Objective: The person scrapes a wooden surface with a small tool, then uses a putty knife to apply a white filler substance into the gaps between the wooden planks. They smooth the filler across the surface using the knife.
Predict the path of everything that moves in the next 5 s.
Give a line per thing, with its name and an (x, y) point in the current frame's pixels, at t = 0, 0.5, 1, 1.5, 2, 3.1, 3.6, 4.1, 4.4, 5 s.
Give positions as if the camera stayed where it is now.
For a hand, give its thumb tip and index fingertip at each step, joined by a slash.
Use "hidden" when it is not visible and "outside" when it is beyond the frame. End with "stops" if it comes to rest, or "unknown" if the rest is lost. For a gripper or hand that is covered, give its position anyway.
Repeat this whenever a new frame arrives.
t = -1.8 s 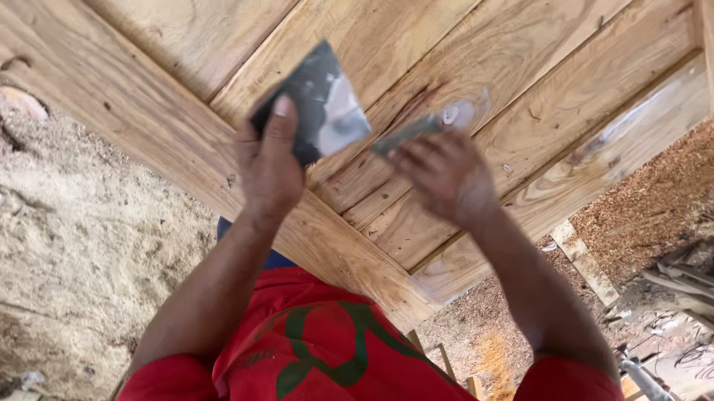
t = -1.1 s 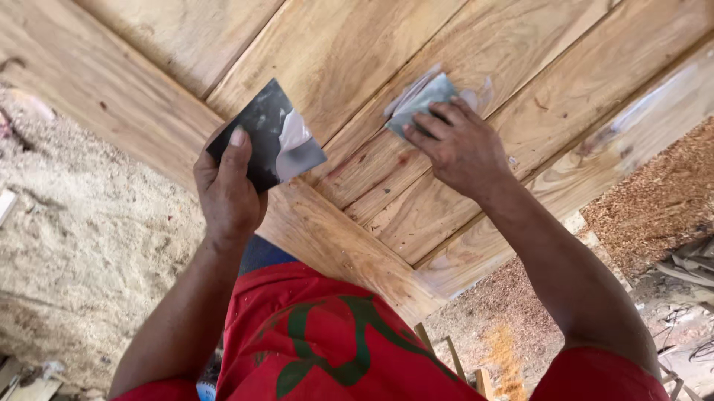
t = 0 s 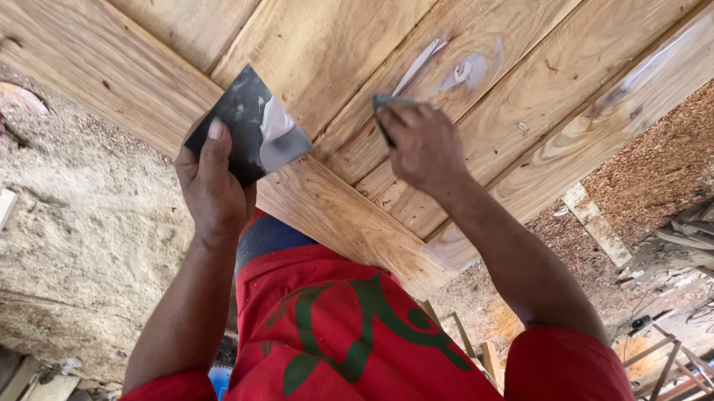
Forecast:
wide metal putty blade with filler: (249, 125) (220, 131) (220, 141) (177, 106) (187, 126) (185, 125) (170, 129) (216, 182) (203, 199) (221, 210)
small metal putty scraper: (389, 113) (393, 134) (371, 153) (503, 155) (394, 182) (383, 187) (480, 186) (385, 183) (391, 180) (404, 152)
left hand: (213, 127)/(227, 114) (183, 133)/(195, 129) (186, 149)/(198, 139) (142, 121)/(164, 104) (151, 149)/(157, 126) (135, 134)/(163, 134) (122, 140)/(147, 146) (172, 187)/(196, 177) (157, 214)/(184, 203) (176, 228)/(202, 206)
right hand: (399, 144)/(382, 111) (403, 167)/(376, 142) (370, 183)/(352, 154) (515, 168)/(514, 147) (400, 189)/(400, 171) (389, 196)/(389, 181) (474, 196)/(490, 182) (388, 215)/(369, 194) (401, 216)/(380, 199) (415, 193)/(390, 175)

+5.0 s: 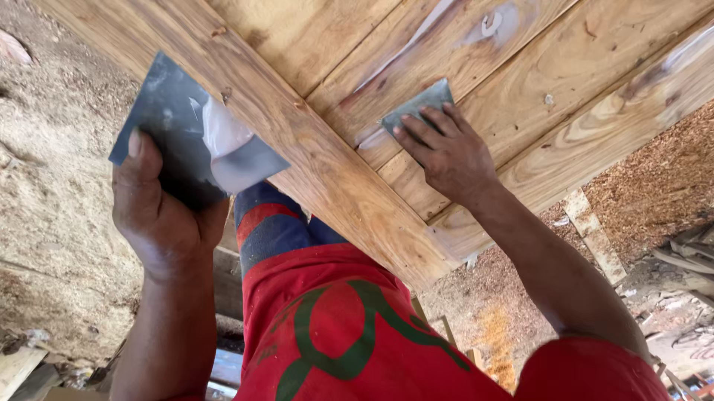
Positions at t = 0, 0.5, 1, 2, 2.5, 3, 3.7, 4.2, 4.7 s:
wide metal putty blade with filler: (194, 131) (197, 135) (188, 138) (199, 146) (186, 150) (185, 150) (195, 152) (220, 151) (337, 150)
small metal putty scraper: (417, 109) (390, 131) (346, 147) (398, 125) (355, 100) (364, 103) (382, 125) (439, 134) (394, 188)
left hand: (132, 142)/(170, 122) (139, 141)/(173, 133) (135, 147)/(170, 132) (140, 152)/(172, 128) (129, 159)/(164, 139) (126, 157)/(161, 131) (137, 163)/(163, 136) (176, 157)/(201, 140) (305, 142)/(323, 130)
right hand: (425, 158)/(399, 136) (390, 160)/(384, 127) (348, 177)/(343, 141) (404, 163)/(376, 136) (356, 141)/(337, 122) (362, 143)/(345, 126) (380, 164)/(363, 147) (435, 173)/(410, 158) (397, 204)/(395, 175)

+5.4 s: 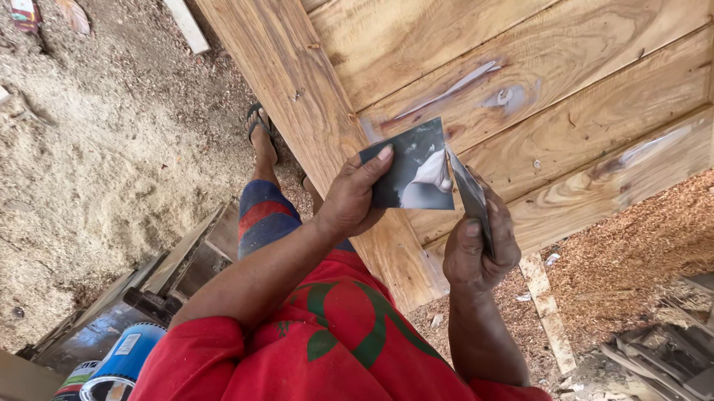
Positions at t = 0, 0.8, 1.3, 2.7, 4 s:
wide metal putty blade with filler: (411, 167) (428, 170) (321, 110) (289, 133) (467, 98)
small metal putty scraper: (470, 195) (481, 205) (418, 159) (416, 162) (490, 222)
left hand: (385, 152)/(403, 150) (400, 150)/(425, 141) (280, 105)/(309, 93) (256, 123)/(278, 110) (460, 68)/(477, 68)
right hand: (472, 228)/(492, 206) (474, 241)/(488, 207) (431, 183)/(419, 157) (413, 192)/(398, 172) (492, 231)/(497, 215)

